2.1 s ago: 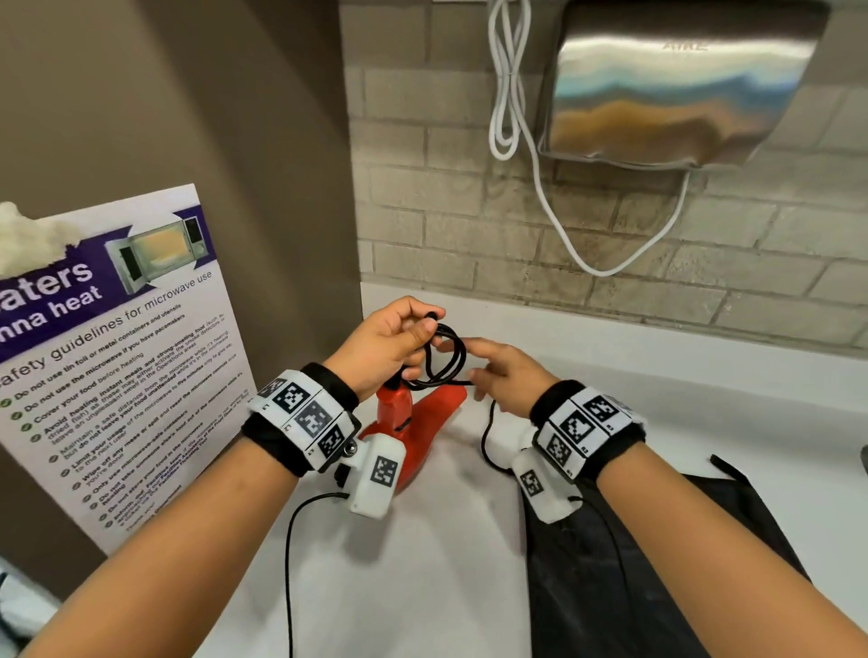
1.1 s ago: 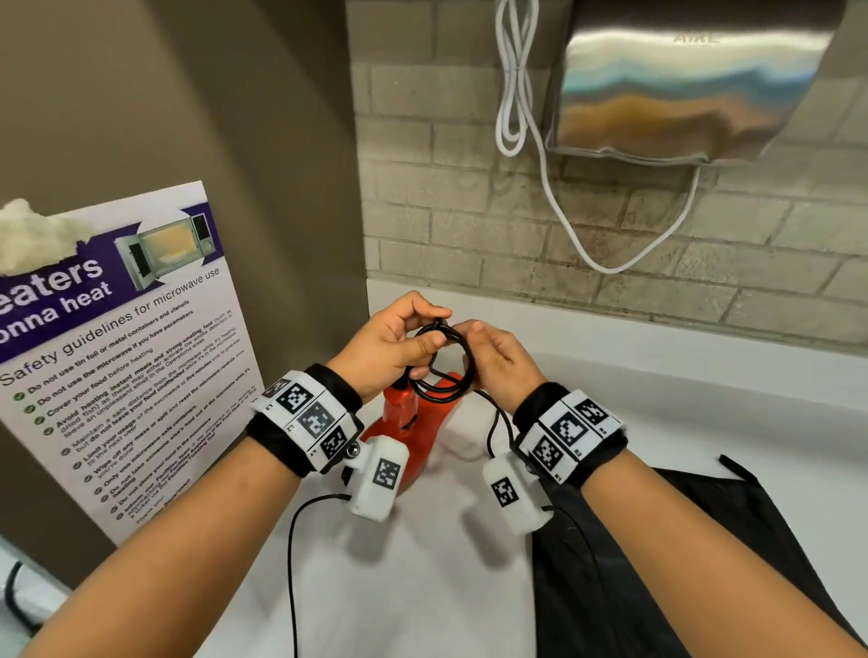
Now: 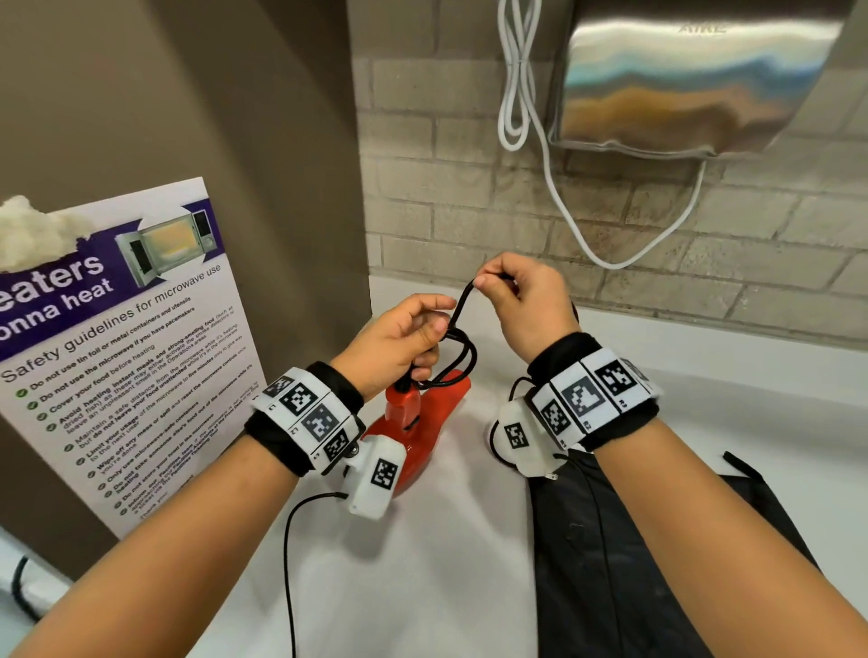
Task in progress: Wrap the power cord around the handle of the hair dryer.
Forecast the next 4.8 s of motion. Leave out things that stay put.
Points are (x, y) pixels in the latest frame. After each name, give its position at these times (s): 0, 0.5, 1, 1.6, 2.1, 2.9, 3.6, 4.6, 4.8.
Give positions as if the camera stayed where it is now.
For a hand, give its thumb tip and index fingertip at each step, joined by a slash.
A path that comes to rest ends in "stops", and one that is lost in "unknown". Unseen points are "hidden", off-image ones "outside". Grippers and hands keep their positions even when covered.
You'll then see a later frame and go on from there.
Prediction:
black power cord: (453, 346) (435, 324) (440, 327) (444, 332) (446, 326) (476, 328) (473, 326) (435, 345) (428, 340)
left hand: (440, 321)/(459, 312) (409, 302)/(431, 304) (413, 299)/(433, 296) (422, 303)/(442, 302) (421, 297)/(444, 299) (450, 305)/(472, 306) (434, 296)/(461, 296) (411, 291)/(434, 289) (404, 285)/(429, 285)
right hand: (476, 270)/(473, 281) (526, 321)/(519, 332) (502, 343)/(499, 332) (518, 459)/(514, 447) (497, 338)/(485, 333) (463, 346)/(468, 345) (456, 354)/(457, 329) (487, 391)/(477, 381) (456, 379)/(446, 339)

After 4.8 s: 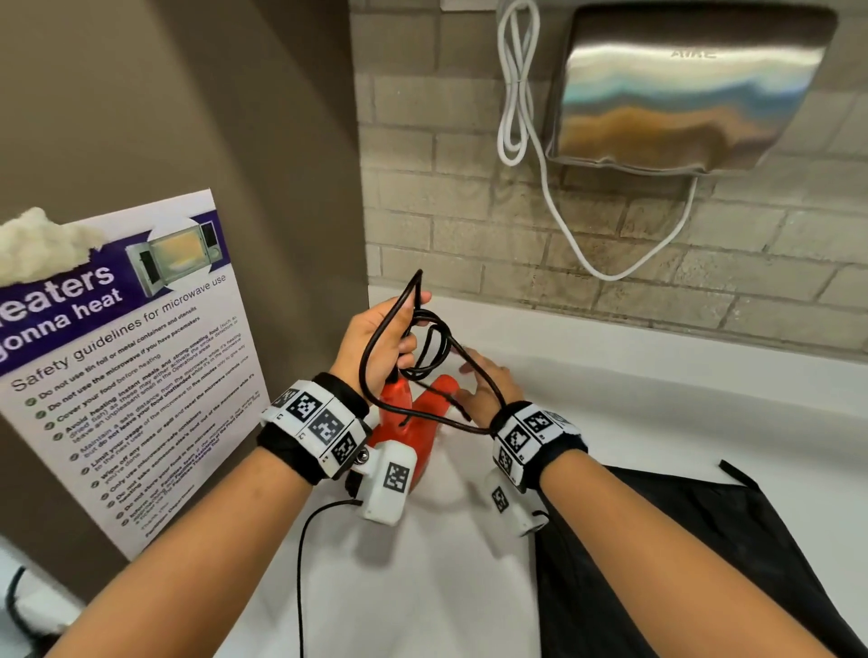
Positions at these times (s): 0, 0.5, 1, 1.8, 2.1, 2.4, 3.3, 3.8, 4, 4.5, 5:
red hair dryer: (412, 425) (415, 428) (418, 427) (425, 434) (424, 429) (421, 428) (420, 431) stops
black power cord: (430, 350) (436, 352) (436, 350) (454, 349) (446, 362) (445, 355) (448, 362) (442, 364) (443, 370) (446, 352) (447, 351)
left hand: (408, 296)/(432, 296) (424, 302)/(447, 298) (415, 303)/(440, 298) (434, 312)/(453, 293) (437, 317)/(457, 326) (432, 314)/(452, 316) (445, 328)/(460, 333) (428, 321)/(448, 327) (439, 327)/(456, 341) (445, 329)/(456, 308) (441, 327)/(461, 321)
right hand: (457, 388)/(447, 349) (447, 367)/(441, 361) (484, 383)/(469, 338) (450, 381)/(432, 371) (473, 393)/(454, 390) (469, 325)/(461, 327) (433, 357)/(432, 351) (461, 362)/(453, 375) (472, 330)/(458, 339) (465, 288)/(453, 286) (452, 297)/(465, 318)

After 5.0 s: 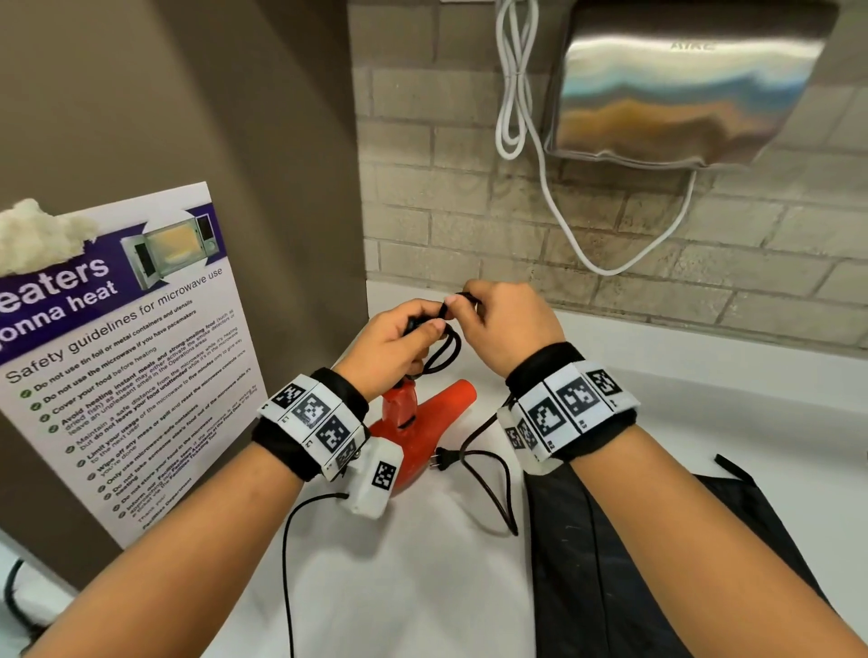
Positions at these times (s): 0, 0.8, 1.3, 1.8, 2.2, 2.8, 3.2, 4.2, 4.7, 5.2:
black power cord: (443, 345) (435, 335) (435, 340) (440, 330) (448, 338) (460, 341) (462, 351) (452, 365) (448, 363) (435, 351)
left hand: (437, 321)/(457, 315) (425, 318)/(441, 303) (413, 311)/(433, 312) (418, 296)/(438, 298) (426, 303)/(445, 299) (442, 303)/(455, 297) (459, 315)/(473, 308) (452, 325)/(475, 309) (438, 322)/(455, 296) (426, 316)/(440, 297)
right hand: (448, 291)/(461, 312) (470, 307)/(450, 325) (489, 398)/(480, 405) (477, 459)/(473, 446) (472, 451)/(470, 445) (498, 359)/(492, 364) (470, 343)/(490, 333) (497, 367)/(483, 377) (496, 377)/(477, 363) (472, 363)/(463, 360)

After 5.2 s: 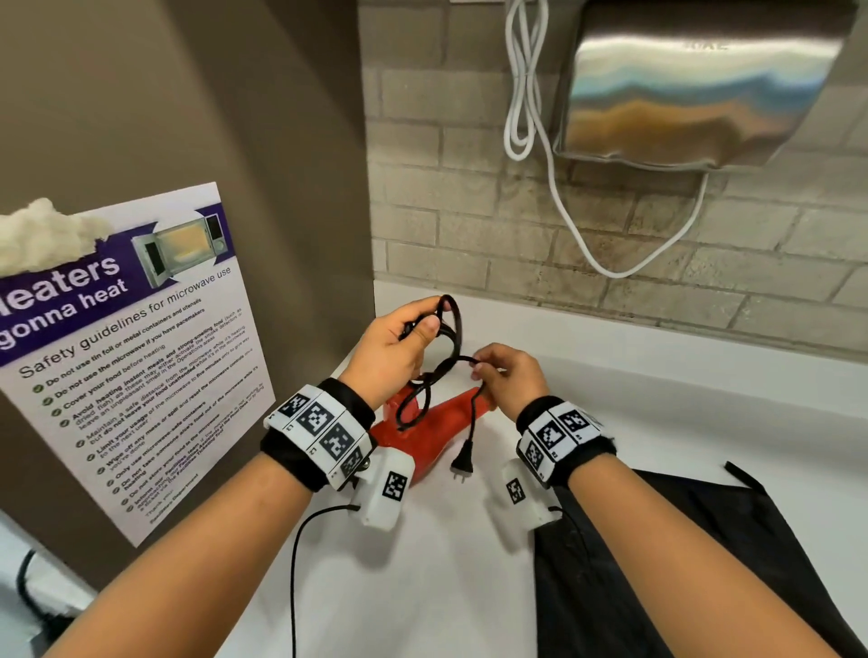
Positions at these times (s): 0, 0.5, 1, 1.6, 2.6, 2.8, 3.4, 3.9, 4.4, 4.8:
left hand: (431, 317)/(446, 299) (423, 314)/(443, 305) (421, 314)/(448, 304) (427, 318)/(455, 311) (435, 323)/(457, 320) (439, 320)/(461, 316) (439, 322)/(461, 324) (450, 344)/(459, 319) (456, 327)/(462, 317) (455, 333)/(465, 318)
right hand: (478, 364)/(468, 361) (524, 389)/(515, 385) (538, 405)/(528, 379) (486, 356)/(468, 352) (509, 381)/(496, 338) (472, 345)/(453, 320) (431, 355)/(444, 361) (458, 356)/(443, 355) (472, 306)/(462, 302) (468, 305)/(464, 302)

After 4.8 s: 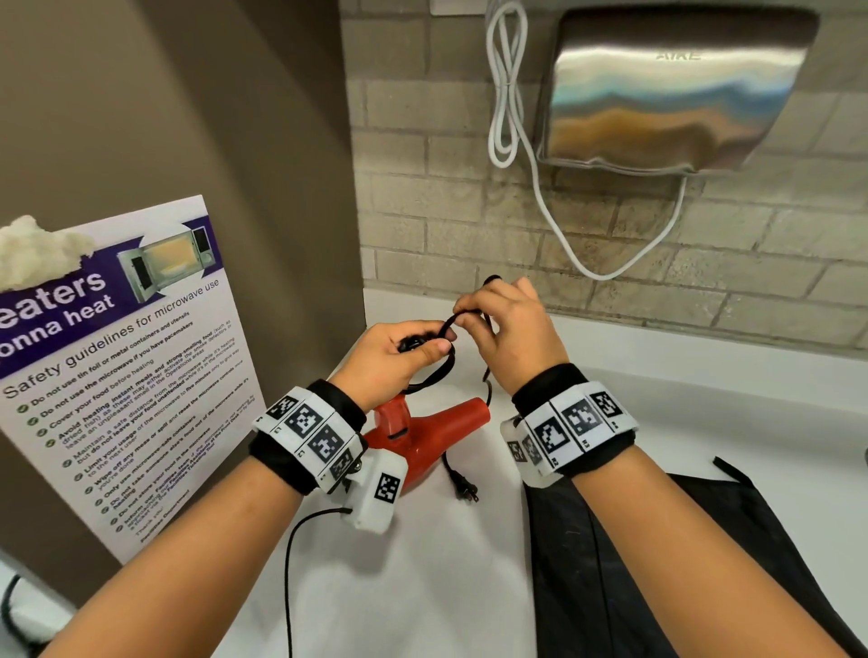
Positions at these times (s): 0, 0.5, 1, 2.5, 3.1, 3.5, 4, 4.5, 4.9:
black power cord: (435, 355) (444, 350) (407, 332) (420, 328) (437, 333) (429, 353) (428, 362) (423, 356) (423, 349)
left hand: (446, 339)/(455, 324) (446, 341)/(456, 332) (405, 311)/(415, 304) (419, 310)/(433, 310) (449, 326)/(466, 319) (438, 329)/(455, 320) (434, 339)/(451, 319) (420, 333)/(440, 326) (419, 334)/(436, 326)
right hand: (458, 311)/(454, 308) (484, 384)/(498, 347) (519, 366)/(508, 371) (479, 368)/(472, 356) (445, 336)/(463, 324) (428, 371)/(451, 305) (426, 392)/(418, 345) (486, 385)/(481, 383) (503, 414)/(493, 390)

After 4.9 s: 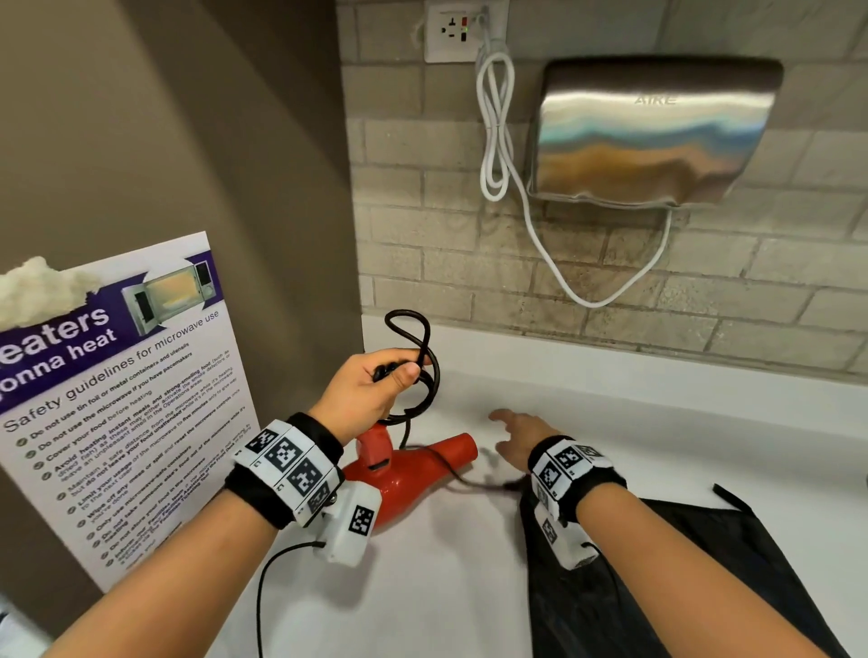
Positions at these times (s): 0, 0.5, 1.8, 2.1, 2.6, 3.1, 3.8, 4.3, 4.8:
black power cord: (416, 379) (421, 383) (429, 390) (431, 387) (427, 390) (420, 391) (428, 403) (419, 405) (420, 394)
left hand: (412, 363)/(429, 356) (418, 363)/(435, 348) (429, 371)/(434, 381) (420, 360)/(438, 361) (416, 351)/(433, 343) (417, 356)/(440, 363) (425, 365)/(444, 372) (416, 372)/(436, 380) (412, 364)/(432, 363)
right hand: (499, 442)/(489, 417) (427, 414)/(419, 414) (430, 355)/(412, 356) (476, 335)/(449, 315) (435, 352)/(459, 384) (408, 394)/(409, 356) (462, 397)/(441, 404) (444, 411)/(429, 423) (448, 359)/(439, 367)

